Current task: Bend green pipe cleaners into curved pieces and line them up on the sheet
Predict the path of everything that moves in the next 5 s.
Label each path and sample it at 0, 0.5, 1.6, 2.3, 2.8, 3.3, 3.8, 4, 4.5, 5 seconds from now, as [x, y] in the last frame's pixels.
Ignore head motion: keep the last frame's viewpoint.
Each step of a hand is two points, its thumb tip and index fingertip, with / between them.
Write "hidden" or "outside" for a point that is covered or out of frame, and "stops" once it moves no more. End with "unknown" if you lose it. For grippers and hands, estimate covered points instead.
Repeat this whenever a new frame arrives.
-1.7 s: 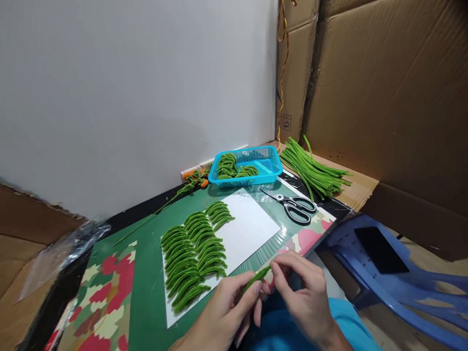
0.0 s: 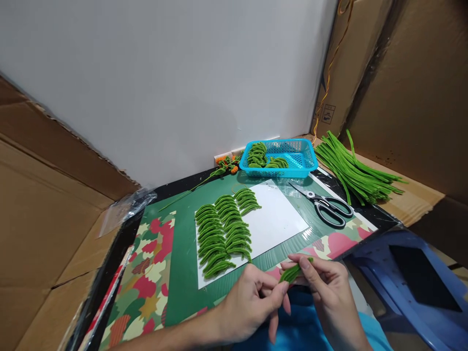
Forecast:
short curved green pipe cleaner piece: [294, 271] [294, 266] [296, 282] [291, 270] [285, 267] [279, 244] [280, 233] [282, 232] [256, 221] [250, 219]
left hand: [293, 281]/[291, 324] [292, 279]/[292, 323] [299, 298]/[294, 335] [293, 283]/[286, 317] [287, 273]/[278, 305] [292, 280]/[279, 313] [291, 282]/[280, 315] [293, 286]/[280, 316] [292, 289]/[280, 320] [291, 290]/[279, 319]
right hand: [299, 259]/[287, 256] [292, 266]/[288, 251] [287, 279]/[289, 277] [296, 269]/[292, 264] [303, 267]/[300, 266] [297, 239]/[292, 233] [293, 231]/[293, 232] [293, 233]/[291, 223] [266, 220]/[261, 222] [266, 215]/[260, 214]

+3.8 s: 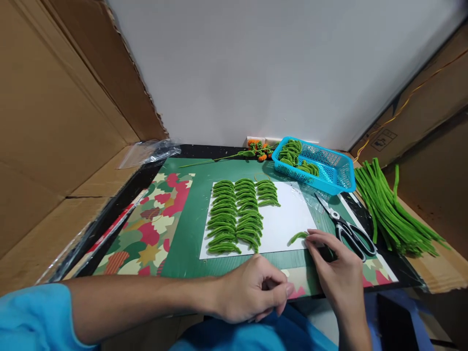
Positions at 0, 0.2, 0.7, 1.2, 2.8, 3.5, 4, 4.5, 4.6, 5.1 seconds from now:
short curved green pipe cleaner piece: [298, 236] [302, 236] [276, 214] [270, 209] [270, 204] stops
green pipe cleaner: hidden hidden hidden hidden hidden [393, 231] [320, 259] [339, 278] [345, 279] [329, 232]
right hand: [308, 240]/[305, 240] [307, 241]/[307, 230] [282, 217]/[275, 216] [282, 212]/[276, 209] [360, 217]/[358, 217] [390, 229]/[388, 221] [422, 279]/[415, 273] [427, 283]/[430, 273] [432, 280]/[436, 274] [366, 291]/[362, 278]

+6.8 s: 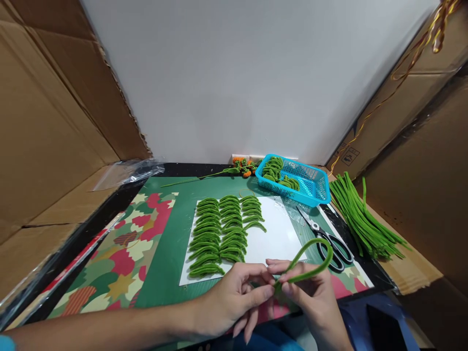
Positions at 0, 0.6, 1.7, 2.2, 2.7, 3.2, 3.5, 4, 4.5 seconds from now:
green pipe cleaner: [327, 244] [329, 250] [301, 271] [305, 269] [299, 275] [302, 253] [301, 252] [293, 242] [285, 231]
black and white scissors: [323, 238] [323, 238] [323, 238] [323, 238] [323, 238] [327, 235] [323, 233] [333, 238] [336, 252]
left hand: [279, 286]/[282, 289] [279, 282]/[279, 291] [280, 289]/[266, 295] [280, 290]/[267, 295] [282, 300]/[266, 302] [279, 280]/[266, 287] [280, 280]/[266, 287] [275, 271]/[265, 283] [268, 265]/[262, 272]
right hand: [282, 285]/[278, 283] [279, 281]/[278, 279] [338, 251]/[313, 245] [349, 248]/[318, 251] [332, 245]/[315, 249] [332, 247]/[331, 243] [331, 247]/[330, 234] [336, 254]/[347, 240] [323, 254]/[332, 233]

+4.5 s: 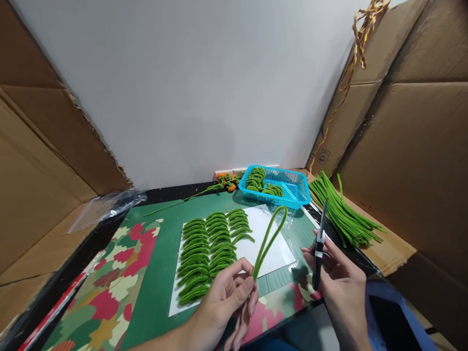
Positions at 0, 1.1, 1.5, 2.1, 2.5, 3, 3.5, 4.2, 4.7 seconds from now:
green pipe cleaner: [269, 241] [271, 242] [271, 242] [291, 266] [292, 265] [290, 268] [294, 268] [291, 274] [295, 273]
black and white scissors: [320, 252] [324, 288] [326, 283] [331, 275] [332, 278] [326, 273] [327, 274] [329, 274] [331, 274]
left hand: [255, 278]/[251, 286] [244, 280]/[241, 290] [244, 280]/[243, 288] [252, 298]/[247, 302] [255, 301]/[249, 305] [256, 309]/[251, 310] [257, 308]/[251, 310] [251, 310]/[249, 310] [253, 300]/[252, 308]
right hand: [307, 256]/[314, 234] [344, 321]/[293, 318] [342, 293]/[300, 309] [353, 298]/[311, 300] [364, 319]/[312, 305] [353, 290]/[308, 298] [361, 295]/[313, 296] [353, 291]/[316, 294] [357, 286]/[309, 297]

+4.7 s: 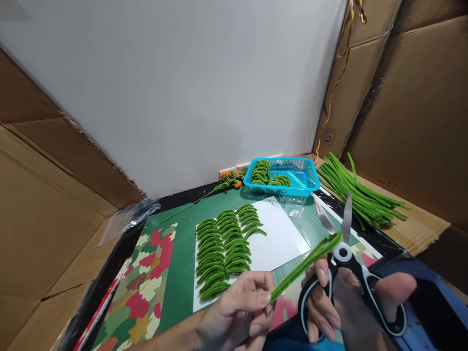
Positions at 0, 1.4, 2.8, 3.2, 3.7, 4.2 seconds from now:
green pipe cleaner: [307, 263] [305, 268] [284, 254] [287, 248] [285, 261] [299, 262]
half-length green pipe cleaner: hidden hidden [307, 263] [295, 255] [294, 262] [303, 283]
black and white scissors: [345, 261] [344, 263] [363, 243] [336, 228] [331, 232] [327, 232]
left hand: [267, 293]/[267, 301] [263, 305]/[260, 309] [269, 303]/[268, 307] [280, 284]/[275, 296] [284, 288]/[274, 304] [287, 290]/[279, 307]
right hand: [376, 272]/[324, 287] [394, 270]/[326, 285] [409, 278]/[338, 251] [333, 235]/[338, 223] [341, 241]/[332, 226] [339, 238]/[329, 227]

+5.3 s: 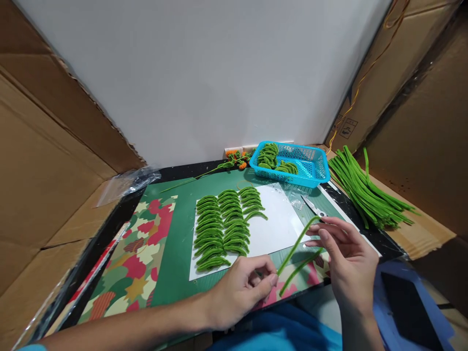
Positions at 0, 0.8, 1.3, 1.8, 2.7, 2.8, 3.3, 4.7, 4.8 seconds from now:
green pipe cleaner: [296, 245] [301, 254] [301, 252] [303, 255] [309, 263] [311, 267] [309, 260] [280, 263] [280, 262]
left hand: [284, 275]/[271, 288] [282, 274]/[270, 286] [278, 269]/[266, 281] [280, 274]/[266, 285] [276, 273]/[266, 282] [277, 275]/[267, 282] [281, 279]/[271, 287] [277, 268]/[269, 280] [277, 267]/[269, 279]
right hand: [319, 228]/[321, 221] [331, 242]/[330, 238] [335, 244]/[334, 241] [338, 241]/[333, 243] [349, 250]/[348, 260] [352, 250]/[350, 261] [341, 239]/[340, 242] [301, 253]/[279, 244] [302, 254]/[281, 244]

